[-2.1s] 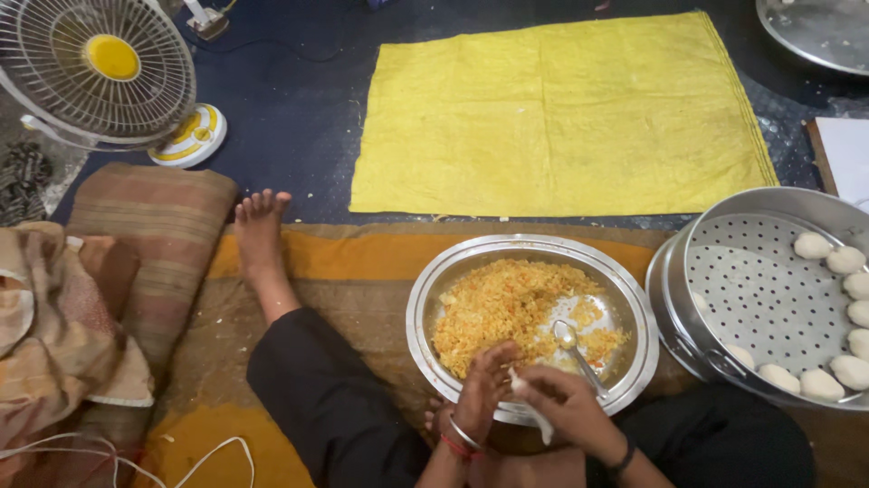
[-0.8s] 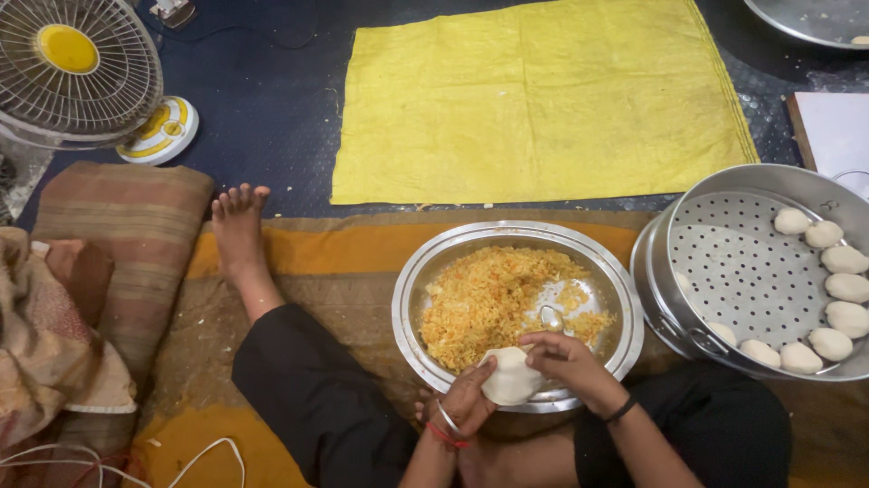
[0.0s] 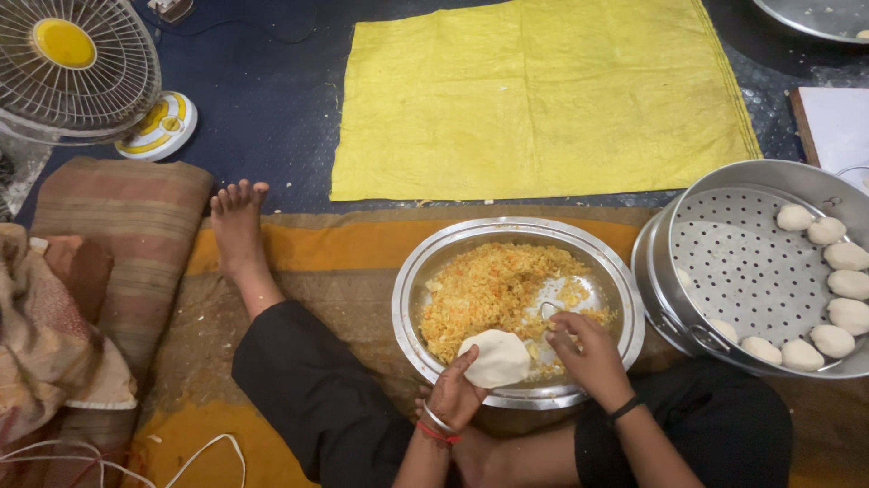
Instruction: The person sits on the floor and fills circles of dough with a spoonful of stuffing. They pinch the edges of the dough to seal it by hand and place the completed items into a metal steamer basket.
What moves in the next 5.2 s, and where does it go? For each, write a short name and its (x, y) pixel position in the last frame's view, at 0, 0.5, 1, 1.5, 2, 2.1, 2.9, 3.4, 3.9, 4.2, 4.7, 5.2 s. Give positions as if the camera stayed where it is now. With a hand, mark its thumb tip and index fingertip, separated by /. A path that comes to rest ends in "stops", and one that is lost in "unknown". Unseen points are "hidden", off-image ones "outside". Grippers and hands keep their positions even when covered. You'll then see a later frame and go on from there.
white dough wrapper (dumpling): (494, 359) (477, 354) (454, 346) (454, 337) (465, 335) (466, 336) (479, 328) (476, 337) (489, 349) (495, 358) stops
metal spoon: (562, 329) (567, 328) (575, 294) (554, 297) (533, 319) (532, 318) (494, 340) (497, 336) (548, 332) stops
left hand: (473, 349)/(494, 342) (462, 342)/(477, 332) (440, 333)/(452, 318) (438, 333)/(448, 313) (445, 329)/(460, 312) (447, 329)/(462, 312) (452, 322)/(474, 308) (447, 329)/(471, 315) (468, 333)/(491, 328) (476, 339)/(502, 336) (486, 343)/(505, 345) (496, 349)/(501, 345)
right hand: (548, 338)/(550, 320) (577, 345)/(573, 333) (584, 318)/(581, 295) (572, 326)/(559, 300) (545, 329)/(536, 315) (544, 323)/(536, 311) (515, 379)/(501, 339) (523, 382)/(509, 337) (545, 358)/(543, 328) (526, 365)/(519, 339) (521, 367)/(516, 347) (522, 361)/(522, 349)

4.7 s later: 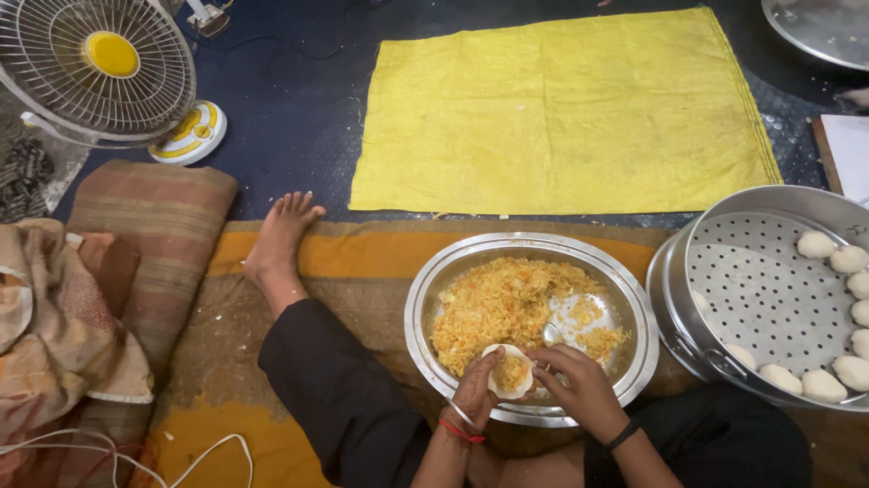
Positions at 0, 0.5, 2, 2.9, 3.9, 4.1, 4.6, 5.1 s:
left hand: (499, 349)/(518, 352) (508, 355)/(514, 351) (511, 361)/(520, 360) (515, 369)/(526, 368) (515, 369)/(528, 370) (516, 370)/(528, 371) (518, 377)/(530, 374) (513, 369)/(522, 368)

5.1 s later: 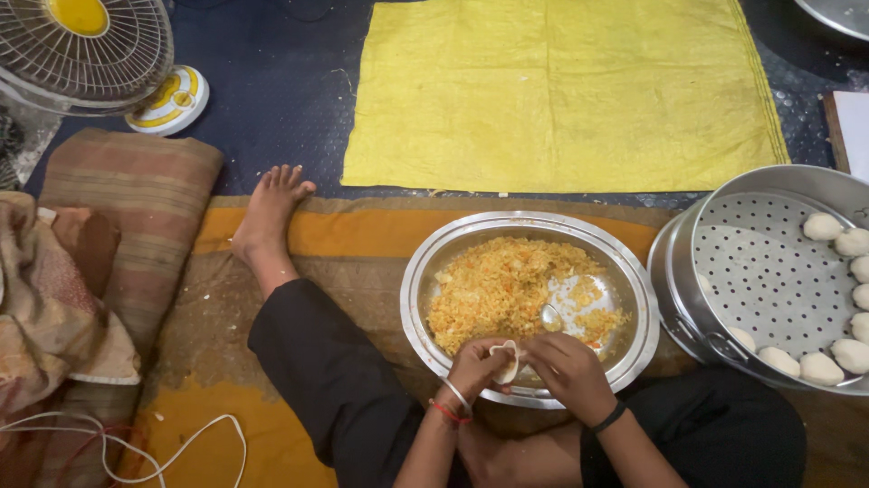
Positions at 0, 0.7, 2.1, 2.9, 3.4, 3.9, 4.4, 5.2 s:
left hand: (509, 353)/(518, 352) (508, 354)/(517, 349) (502, 344)/(516, 335) (511, 353)/(519, 346) (510, 357)/(522, 347) (505, 341)/(526, 340) (509, 342)/(525, 356) (498, 331)/(522, 346)

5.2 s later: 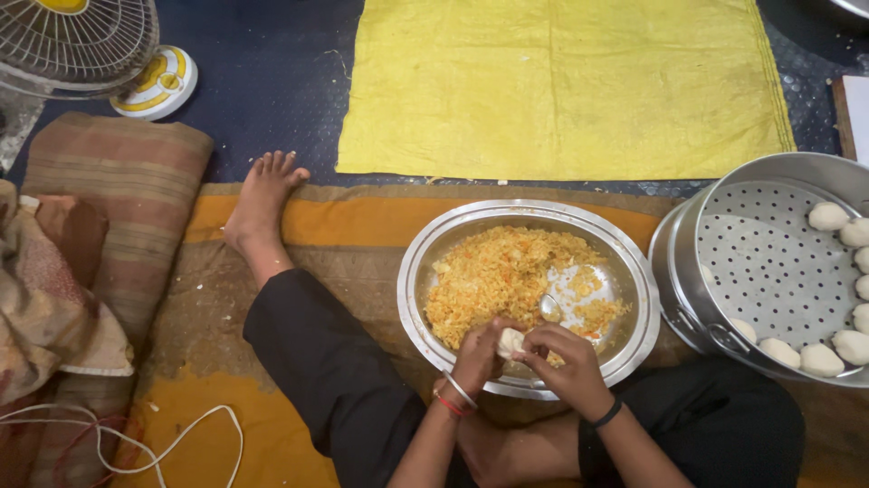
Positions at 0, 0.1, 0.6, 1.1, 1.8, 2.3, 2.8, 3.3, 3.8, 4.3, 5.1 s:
white dough wrapper (dumpling): (511, 344) (512, 347) (510, 349) (506, 347) (505, 343) (487, 332) (486, 329) (492, 332) (493, 332) (496, 334) (521, 324)
left hand: (494, 319)/(519, 333) (497, 320)/(519, 340) (498, 322)/(517, 342) (491, 318)/(526, 316) (495, 321)/(516, 309) (486, 326)/(495, 297) (485, 325)/(489, 295) (495, 325)/(494, 299) (494, 328)/(492, 299) (493, 326)/(495, 300) (477, 313)/(510, 299)
right hand: (517, 358)/(526, 347) (518, 359)/(524, 346) (519, 362)/(518, 348) (517, 359)/(517, 347) (516, 350)/(534, 314) (533, 336)/(545, 306) (519, 346)/(526, 318) (513, 351)/(514, 326) (511, 358)/(511, 330) (510, 358)/(509, 329) (528, 339)/(531, 315)

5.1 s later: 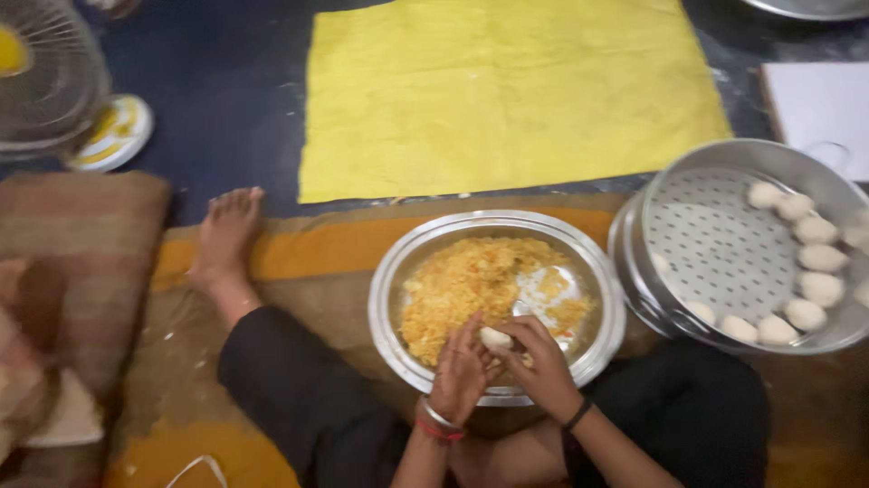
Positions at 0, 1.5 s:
white dough wrapper (dumpling): (496, 339) (742, 185)
left hand: (451, 333)/(483, 315) (432, 327)/(449, 308)
right hand: (503, 353)/(503, 330) outside

